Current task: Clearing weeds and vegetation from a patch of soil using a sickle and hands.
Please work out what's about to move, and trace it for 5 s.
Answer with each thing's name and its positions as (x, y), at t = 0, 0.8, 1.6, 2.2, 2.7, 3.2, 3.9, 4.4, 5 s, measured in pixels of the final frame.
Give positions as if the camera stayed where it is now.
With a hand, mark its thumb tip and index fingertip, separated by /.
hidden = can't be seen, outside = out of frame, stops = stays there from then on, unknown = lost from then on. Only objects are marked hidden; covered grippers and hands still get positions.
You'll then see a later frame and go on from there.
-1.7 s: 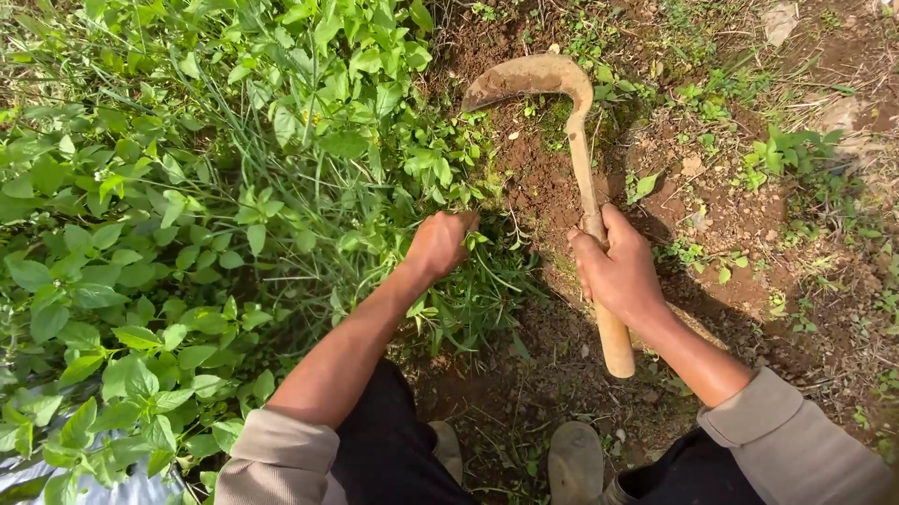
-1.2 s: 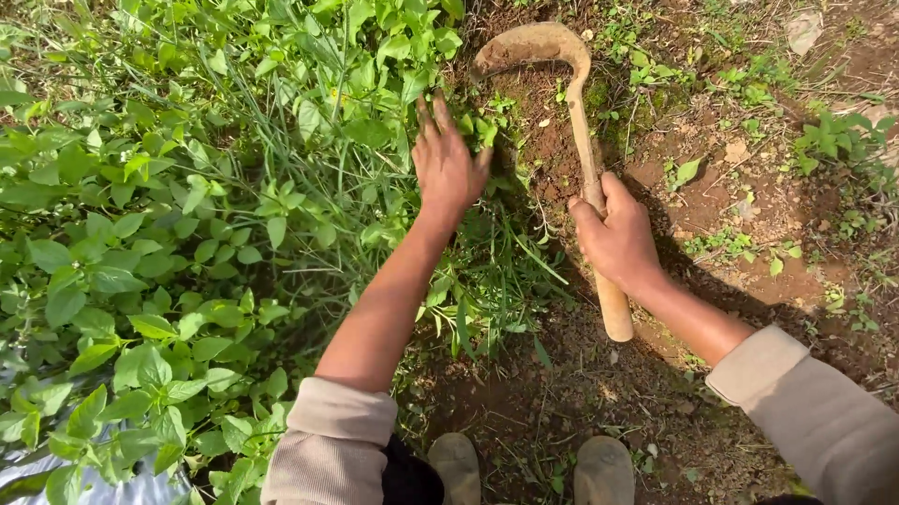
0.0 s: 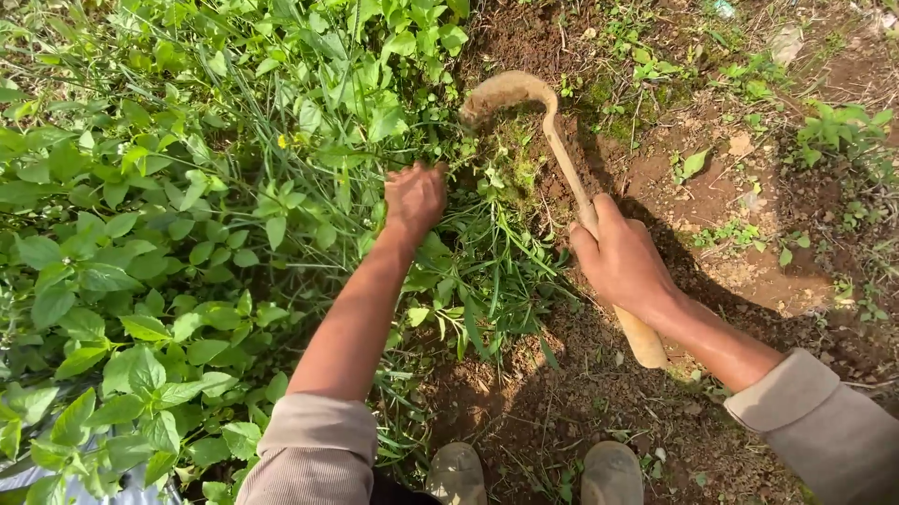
curved sickle with wooden handle: (569, 171) (558, 131) (531, 169) (589, 176) (562, 216) (572, 233) (603, 265) (563, 206) (520, 159)
bunch of cut green weeds: (478, 274) (478, 274) (478, 274) (478, 274) (478, 274) (478, 274) (492, 289) (459, 273) (459, 273)
left hand: (414, 183)/(414, 174) (463, 188)/(422, 146) (454, 159)/(432, 155) (477, 182)/(464, 195) (472, 186)/(467, 214) (433, 200)/(443, 194) (484, 217)/(469, 204) (451, 185)/(424, 138) (378, 213)/(391, 190)
right hand: (578, 234)/(577, 232) (549, 200)/(549, 204) (532, 228)/(537, 228) (585, 243)/(585, 249) (567, 265)/(571, 261) (577, 282)/(581, 277) (615, 320)/(616, 315) (563, 263)/(574, 270) (501, 227)/(505, 228)

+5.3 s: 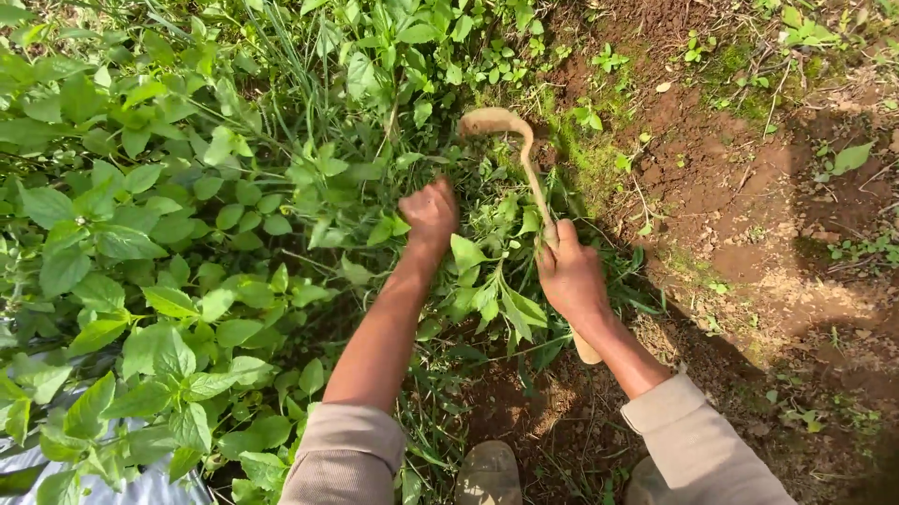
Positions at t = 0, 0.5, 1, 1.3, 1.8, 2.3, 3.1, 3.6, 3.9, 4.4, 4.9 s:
curved sickle with wooden handle: (538, 194) (600, 201) (636, 228) (714, 230) (634, 231) (606, 248) (590, 201) (601, 203) (549, 237) (574, 259) (588, 277)
bunch of cut green weeds: (494, 264) (494, 264) (554, 275) (537, 278) (517, 280) (528, 290) (500, 279) (503, 283) (501, 287) (513, 297) (520, 296)
left hand: (433, 203)/(433, 191) (438, 208)/(435, 210) (555, 228)/(528, 185) (522, 198)/(501, 192) (475, 239)/(459, 241) (531, 231)/(523, 187) (471, 224)/(467, 201) (490, 213)/(472, 222) (480, 244)/(470, 243) (508, 245)/(496, 203) (491, 254)/(482, 247)
right hand: (546, 249)/(548, 240) (588, 260)/(590, 268) (626, 289)/(630, 297) (646, 293)/(644, 300) (604, 294)/(605, 305) (596, 302)/(598, 305) (571, 265)/(569, 271) (564, 266)/(565, 268) (541, 285)/(548, 290) (570, 307)/(572, 312) (575, 321)/(581, 325)

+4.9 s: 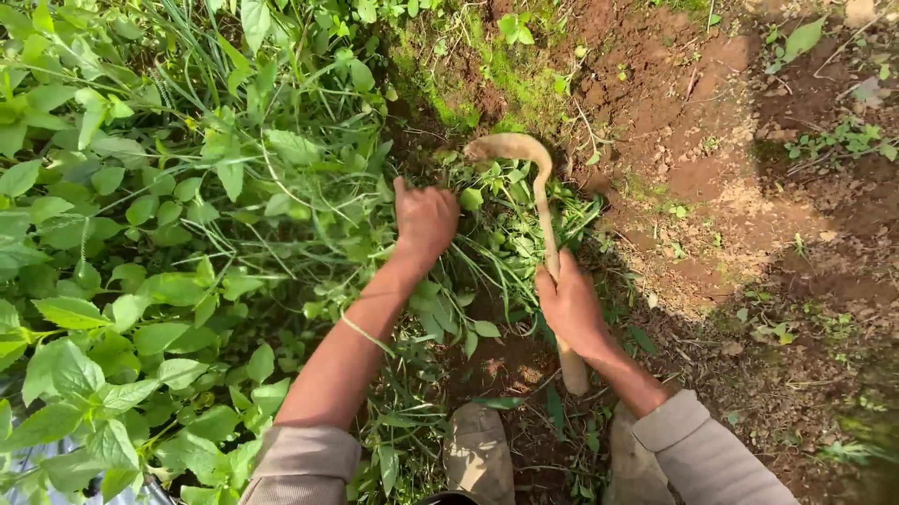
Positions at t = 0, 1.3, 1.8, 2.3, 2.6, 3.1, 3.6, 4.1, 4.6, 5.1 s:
curved sickle with wooden handle: (545, 222) (597, 232) (643, 209) (624, 212) (586, 220) (564, 218) (548, 223) (608, 214) (624, 204) (611, 186)
bunch of cut green weeds: (485, 252) (492, 267) (488, 262) (419, 281) (433, 285) (426, 283) (424, 284) (430, 290) (434, 292) (404, 299)
left hand: (445, 212)/(437, 206) (436, 253)/(419, 233) (537, 276)/(562, 257) (462, 308)/(448, 281) (508, 227)/(493, 174) (444, 228)/(435, 218) (450, 227)/(439, 232) (452, 238)/(443, 244) (451, 235)/(438, 241) (415, 261)/(401, 277)
right hand: (536, 269)/(544, 273) (592, 292)/(595, 303) (619, 275)/(625, 292) (609, 272)/(619, 290) (580, 279)/(585, 290) (555, 276)/(553, 279) (540, 281)/(540, 285) (574, 283)/(570, 284) (572, 277)/(570, 279) (572, 257)/(571, 259)

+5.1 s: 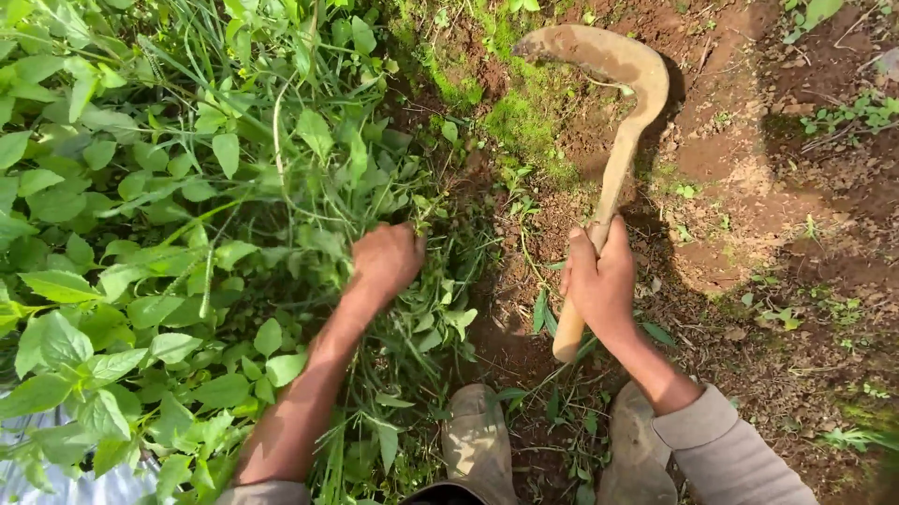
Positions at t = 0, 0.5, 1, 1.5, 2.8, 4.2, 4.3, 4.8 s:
curved sickle with wooden handle: (620, 161) (562, 191) (578, 165) (564, 192) (621, 160) (640, 170) (630, 170) (622, 168)
bunch of cut green weeds: (405, 278) (409, 285) (420, 265) (417, 265) (413, 264) (417, 262) (389, 264) (384, 258)
left hand: (417, 241)/(401, 257) (471, 184)/(433, 147) (439, 169)/(428, 172) (437, 168)/(428, 182) (546, 288)/(581, 247) (521, 260)/(518, 206) (478, 219)/(464, 169) (495, 234)/(469, 187)
right hand: (577, 235)/(576, 237) (553, 249)/(555, 251) (549, 235)/(551, 241) (543, 253)/(543, 257) (597, 227)/(595, 230) (622, 228)/(622, 226) (615, 230)/(615, 232) (608, 233)/(606, 236)

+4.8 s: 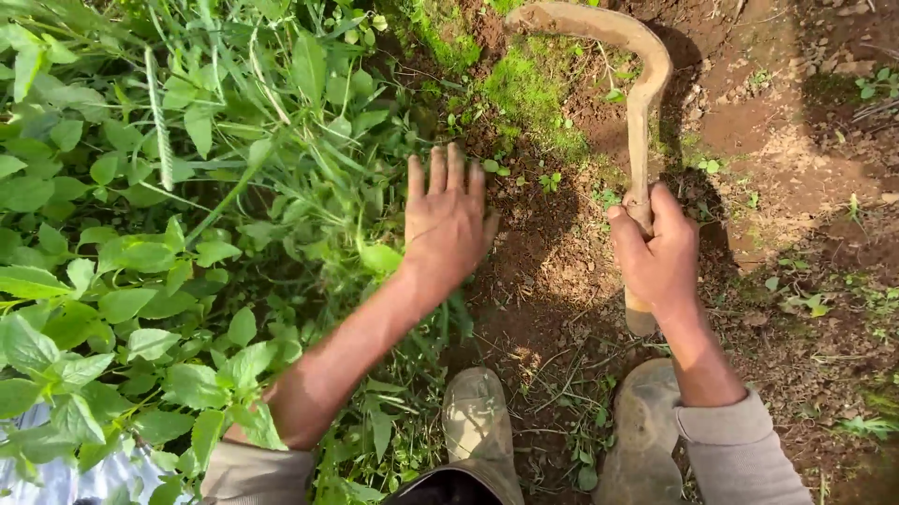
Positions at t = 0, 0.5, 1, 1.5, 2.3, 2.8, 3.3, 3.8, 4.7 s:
curved sickle with wooden handle: (638, 140) (557, 186) (570, 114) (504, 177) (540, 152) (500, 192) (495, 243) (573, 155) (630, 167)
bunch of cut green weeds: (372, 245) (398, 256) (385, 261) (387, 257) (388, 252) (394, 255) (368, 280) (383, 273) (390, 267)
left hand: (494, 216)/(466, 164) (416, 156)/(361, 123) (398, 211)/(376, 168) (358, 214)/(385, 176) (356, 205)/(384, 179) (363, 209)/(387, 200) (453, 216)/(412, 152) (441, 228)/(412, 207) (447, 189)/(444, 186)
right hand: (618, 214)/(617, 217) (556, 232)/(554, 230) (517, 195)/(513, 189) (488, 233)/(490, 222) (496, 228)/(495, 222) (489, 247)/(489, 245) (502, 283)/(504, 265) (549, 228)/(546, 215) (573, 246)/(572, 235)

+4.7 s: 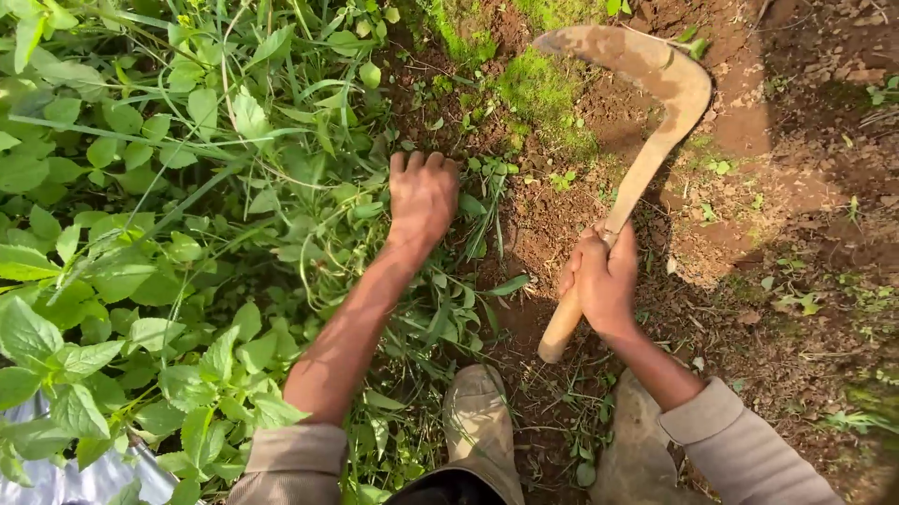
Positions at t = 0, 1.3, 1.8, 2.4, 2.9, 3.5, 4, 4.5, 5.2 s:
curved sickle with wooden handle: (643, 166) (582, 203) (559, 234) (570, 202) (552, 200) (556, 181) (556, 146) (530, 156) (466, 245)
bunch of cut green weeds: (400, 260) (397, 275) (391, 275) (375, 285) (386, 274) (380, 279) (380, 292) (377, 298) (382, 301)
left hand: (458, 183)/(454, 180) (462, 217)/(435, 190) (502, 226)/(457, 173) (420, 290)/(421, 269) (461, 208)/(449, 186) (415, 213)/(416, 167) (399, 245)/(373, 211) (386, 258)/(373, 226) (386, 261)/(378, 232)
right hand: (584, 242)/(582, 232) (557, 263)/(554, 259) (547, 283)/(541, 284) (557, 256)/(552, 249) (542, 251)/(538, 248) (539, 236)/(535, 234) (531, 209)/(529, 204) (500, 224)/(499, 221) (472, 279)/(471, 282)

